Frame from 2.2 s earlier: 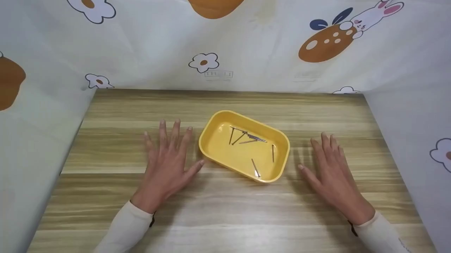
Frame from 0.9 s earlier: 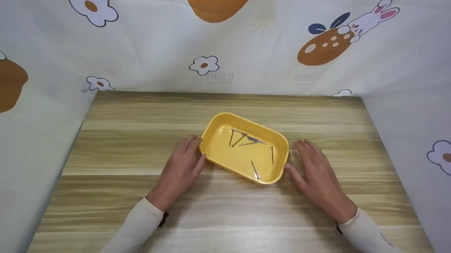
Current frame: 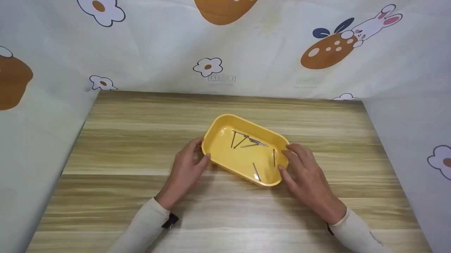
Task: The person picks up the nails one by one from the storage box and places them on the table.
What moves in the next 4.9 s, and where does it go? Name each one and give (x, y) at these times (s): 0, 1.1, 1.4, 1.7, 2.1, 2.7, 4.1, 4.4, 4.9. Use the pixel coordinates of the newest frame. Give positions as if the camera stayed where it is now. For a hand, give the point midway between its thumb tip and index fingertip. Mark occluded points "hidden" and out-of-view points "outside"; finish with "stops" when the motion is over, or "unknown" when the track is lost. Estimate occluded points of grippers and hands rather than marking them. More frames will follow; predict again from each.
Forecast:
thin metal nail: (256, 172) (256, 172) (256, 172) (257, 170) (257, 168) (258, 165) (262, 165) (263, 167) (266, 171)
right hand: (278, 162) (257, 169) (257, 171) (257, 173) (260, 171) (262, 168) (263, 169) (264, 171) (269, 176)

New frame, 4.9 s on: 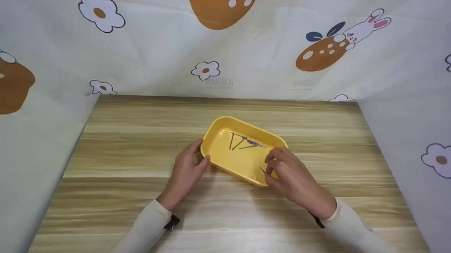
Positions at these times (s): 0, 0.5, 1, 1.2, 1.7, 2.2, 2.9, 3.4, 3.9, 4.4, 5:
thin metal nail: (264, 171) (270, 175) (276, 178) (277, 178) (280, 180) (283, 183) (285, 187) stops
right hand: (267, 176) (272, 179) (277, 183) (279, 184) (280, 186) (284, 188) stops

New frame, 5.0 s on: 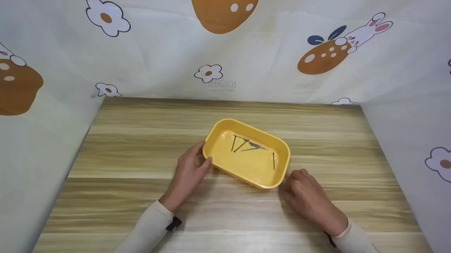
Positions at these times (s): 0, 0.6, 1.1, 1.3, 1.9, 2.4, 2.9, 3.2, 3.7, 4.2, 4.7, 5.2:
right hand: (286, 193) (284, 184) (285, 180) (283, 178) (279, 173) (274, 169) (269, 165) (266, 165) (263, 164) (261, 162) (259, 159) (256, 157)

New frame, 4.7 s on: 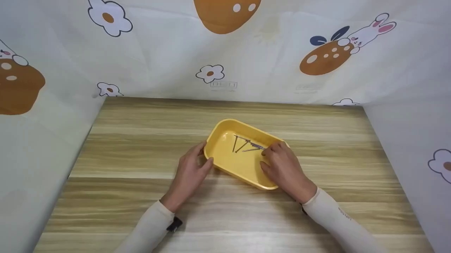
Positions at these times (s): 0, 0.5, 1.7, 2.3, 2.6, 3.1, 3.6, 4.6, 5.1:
thin metal nail: (252, 150) (252, 150) (252, 150) (251, 151) (253, 155) (254, 155) (258, 154) (270, 153) (275, 155)
right hand: (261, 160) (258, 158) (252, 155) (253, 154) (255, 154) (256, 151) (262, 152) (273, 153) (278, 158)

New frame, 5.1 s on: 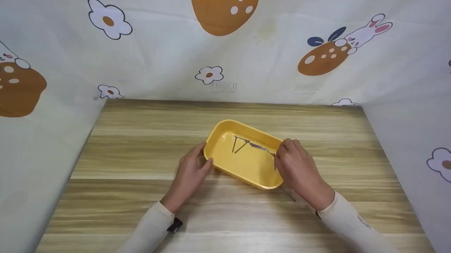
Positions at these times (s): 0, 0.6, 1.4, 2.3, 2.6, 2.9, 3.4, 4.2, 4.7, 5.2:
thin metal nail: (274, 155) (281, 157) (289, 160) (298, 165) (298, 168) (297, 171) (296, 173) stops
right hand: (277, 158) (283, 159) (292, 164) (302, 168) (302, 171) (301, 172) (301, 176) stops

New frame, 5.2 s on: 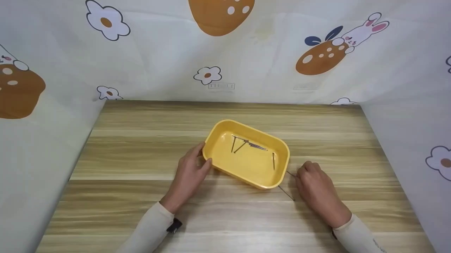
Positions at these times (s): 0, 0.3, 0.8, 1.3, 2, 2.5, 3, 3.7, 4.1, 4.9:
right hand: (299, 179) (298, 178) (295, 175) (294, 169) (288, 161) (285, 157) (280, 156) stops

